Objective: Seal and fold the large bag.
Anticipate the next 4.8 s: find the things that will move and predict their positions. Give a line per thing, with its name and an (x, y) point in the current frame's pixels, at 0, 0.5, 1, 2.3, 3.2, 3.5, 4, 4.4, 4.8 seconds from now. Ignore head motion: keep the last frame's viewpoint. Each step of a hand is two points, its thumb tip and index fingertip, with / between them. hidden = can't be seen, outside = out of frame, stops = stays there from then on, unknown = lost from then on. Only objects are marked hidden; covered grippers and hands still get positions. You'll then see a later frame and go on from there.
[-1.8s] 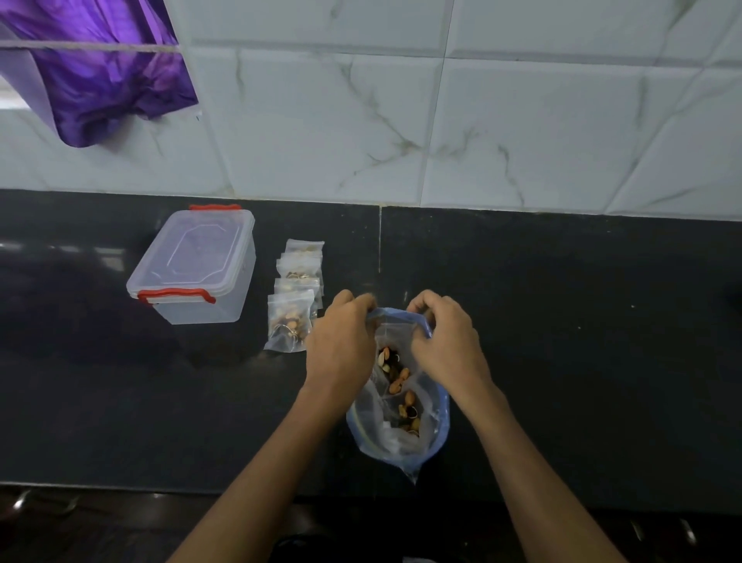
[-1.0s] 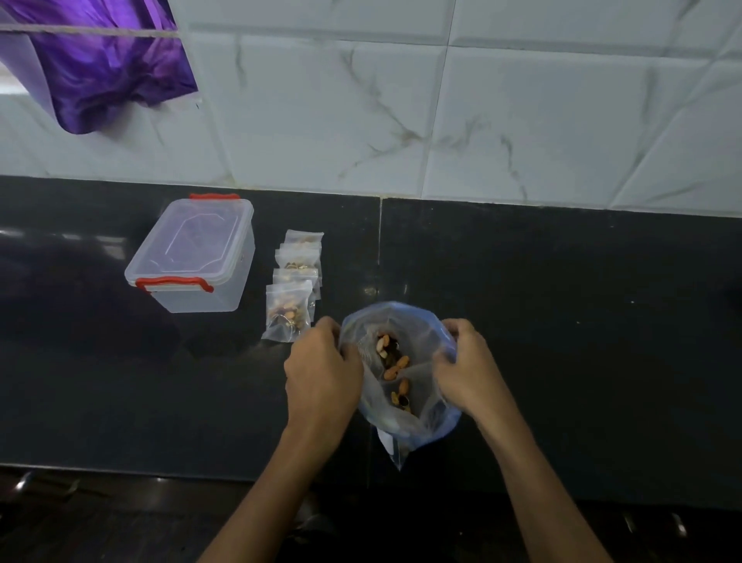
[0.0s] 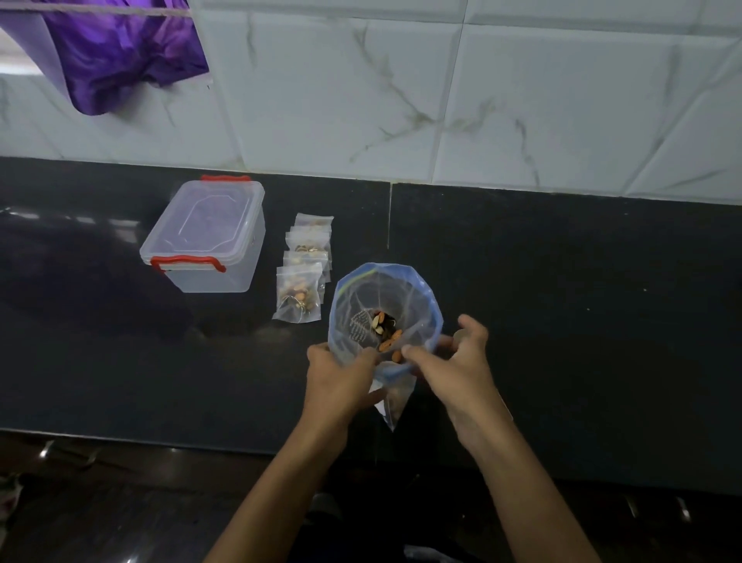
large clear zip bag of nuts with blue seal: (386, 337) (399, 338) (396, 340) (411, 364) (399, 354) (404, 353) (408, 347) (402, 340) (403, 340)
left hand: (376, 353)/(357, 346) (387, 358)/(385, 358) (391, 353)/(370, 329) (370, 318)/(374, 314) (389, 284)/(380, 291) (393, 270)/(383, 272) (383, 270)/(385, 264) (364, 272)/(370, 260) (377, 301)/(358, 302)
right hand: (402, 353)/(448, 313) (416, 344)/(415, 330) (409, 348)/(427, 315) (434, 309)/(425, 298) (401, 290)/(398, 279) (388, 293)/(396, 271) (425, 291)/(419, 262) (446, 297)/(439, 267) (430, 326)/(445, 305)

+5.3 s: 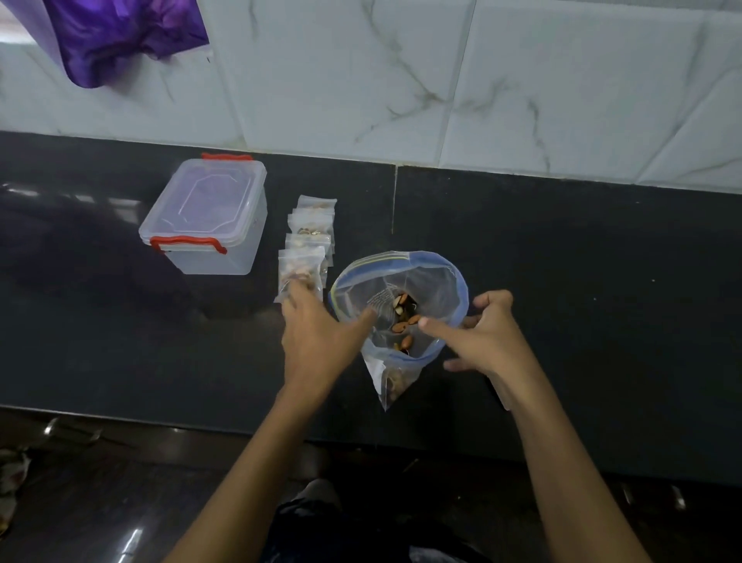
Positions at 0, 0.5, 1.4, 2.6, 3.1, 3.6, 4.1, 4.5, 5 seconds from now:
large clear zip bag of nuts with blue seal: (399, 322) (398, 317) (405, 334) (408, 336) (409, 344) (408, 336) (403, 334) (401, 320) (409, 315)
left hand: (377, 310)/(325, 284) (375, 338)/(360, 316) (416, 357)/(384, 328) (352, 268)/(360, 299) (359, 288)/(352, 291) (404, 258)/(391, 279) (382, 271)/(385, 278) (399, 247)/(385, 244) (375, 239)/(369, 228)
right hand: (422, 317)/(462, 294) (429, 316)/(431, 304) (409, 346)/(432, 325) (450, 267)/(432, 285) (442, 291)/(434, 261) (432, 294)/(423, 257) (444, 282)/(437, 261) (438, 264)/(423, 235) (448, 266)/(451, 254)

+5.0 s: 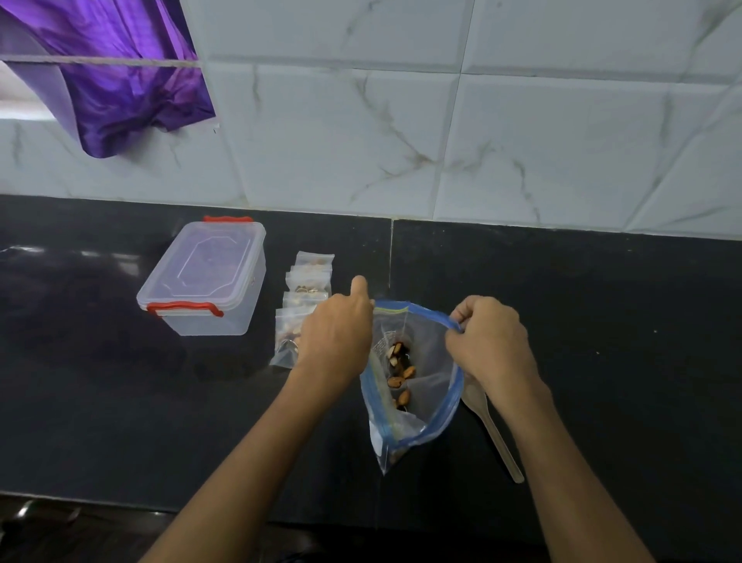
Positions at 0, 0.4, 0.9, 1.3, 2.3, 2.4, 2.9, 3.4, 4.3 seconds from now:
large clear zip bag of nuts with blue seal: (408, 380) (409, 377) (421, 368) (411, 366) (390, 357) (383, 374) (388, 401) (389, 399) (405, 389)
left hand: (371, 303)/(365, 293) (387, 342)/(368, 345) (411, 388)/(363, 326) (387, 371)/(383, 357) (307, 426)/(320, 418) (306, 442)/(319, 433) (293, 466)/(297, 480) (318, 349)/(327, 344) (347, 306)/(348, 315)
right hand: (445, 330)/(447, 318) (444, 374)/(468, 311) (435, 369)/(470, 345) (420, 396)/(444, 368) (450, 385)/(442, 374) (445, 412)/(434, 406) (458, 450)/(461, 448) (433, 303)/(437, 338) (455, 313)/(457, 314)

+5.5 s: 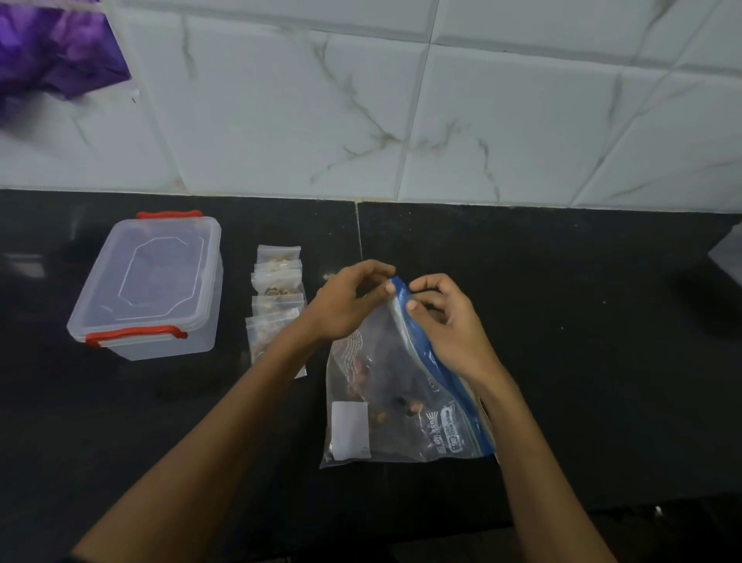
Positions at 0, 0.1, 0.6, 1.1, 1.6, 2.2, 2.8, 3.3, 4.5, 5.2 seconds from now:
large clear zip bag of nuts with blue seal: (398, 385) (401, 382) (380, 387) (377, 403) (348, 393) (320, 394) (344, 399) (363, 397) (334, 401) (331, 402)
left hand: (392, 284)/(397, 274) (387, 273)/(391, 280) (316, 317)/(328, 326) (296, 334)/(314, 346) (275, 341)/(284, 337) (251, 362)/(246, 337) (267, 374)/(285, 361) (296, 371)/(311, 364) (271, 333)/(279, 341) (272, 349)/(285, 356)
right hand: (407, 300)/(408, 289) (403, 288)/(404, 277) (346, 327)/(346, 324) (315, 329)/(328, 340) (349, 355)/(355, 337) (409, 335)/(400, 345) (332, 334)/(332, 316) (307, 316)/(312, 325) (268, 343)/(280, 342) (268, 349)/(275, 355)

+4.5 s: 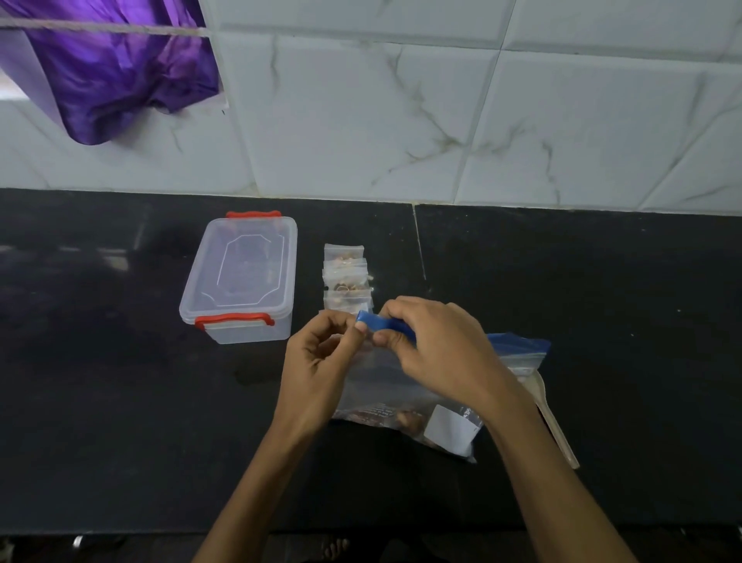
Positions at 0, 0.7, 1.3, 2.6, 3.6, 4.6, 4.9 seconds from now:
large clear zip bag of nuts with blue seal: (423, 387) (422, 387) (413, 382) (412, 387) (451, 388) (428, 390) (428, 389)
left hand: (369, 321)/(373, 329) (372, 334)/(380, 343) (378, 348)/(371, 338) (487, 335)/(490, 335) (480, 351)/(474, 353) (465, 365)/(454, 355) (406, 352)/(406, 349)
right hand: (363, 330)/(372, 330) (366, 335)/(370, 341) (379, 333)/(380, 330) (504, 329)/(486, 334) (516, 337)/(505, 343) (464, 359)/(469, 358) (446, 361)/(448, 345)

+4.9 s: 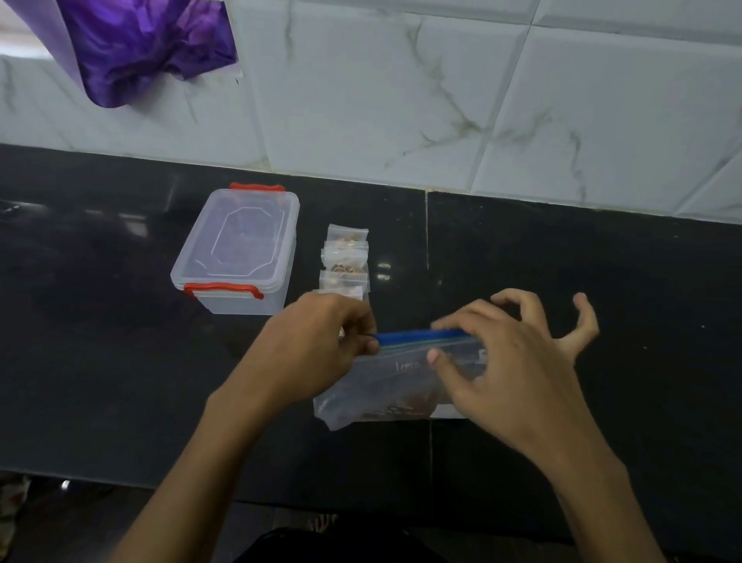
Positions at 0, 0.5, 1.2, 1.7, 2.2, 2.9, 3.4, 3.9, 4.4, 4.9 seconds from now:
large clear zip bag of nuts with blue seal: (400, 377) (405, 365) (405, 365) (402, 367) (402, 375) (383, 362) (384, 356) (384, 330) (394, 384) (392, 374)
left hand: (382, 337)/(382, 334) (337, 345)/(337, 299) (333, 338)/(334, 317) (345, 343)/(334, 333) (324, 350)/(330, 347) (338, 316)/(345, 317) (318, 312)/(324, 307) (333, 370)/(332, 352) (341, 406)/(314, 360) (345, 416)/(354, 414)
right hand: (421, 350)/(428, 335) (419, 333)/(421, 334) (357, 335)/(370, 311) (345, 338)/(349, 336) (332, 354)/(336, 346) (416, 332)/(407, 306) (497, 330)/(486, 324) (443, 369)/(461, 339) (449, 406)/(471, 395) (445, 417)/(440, 407)

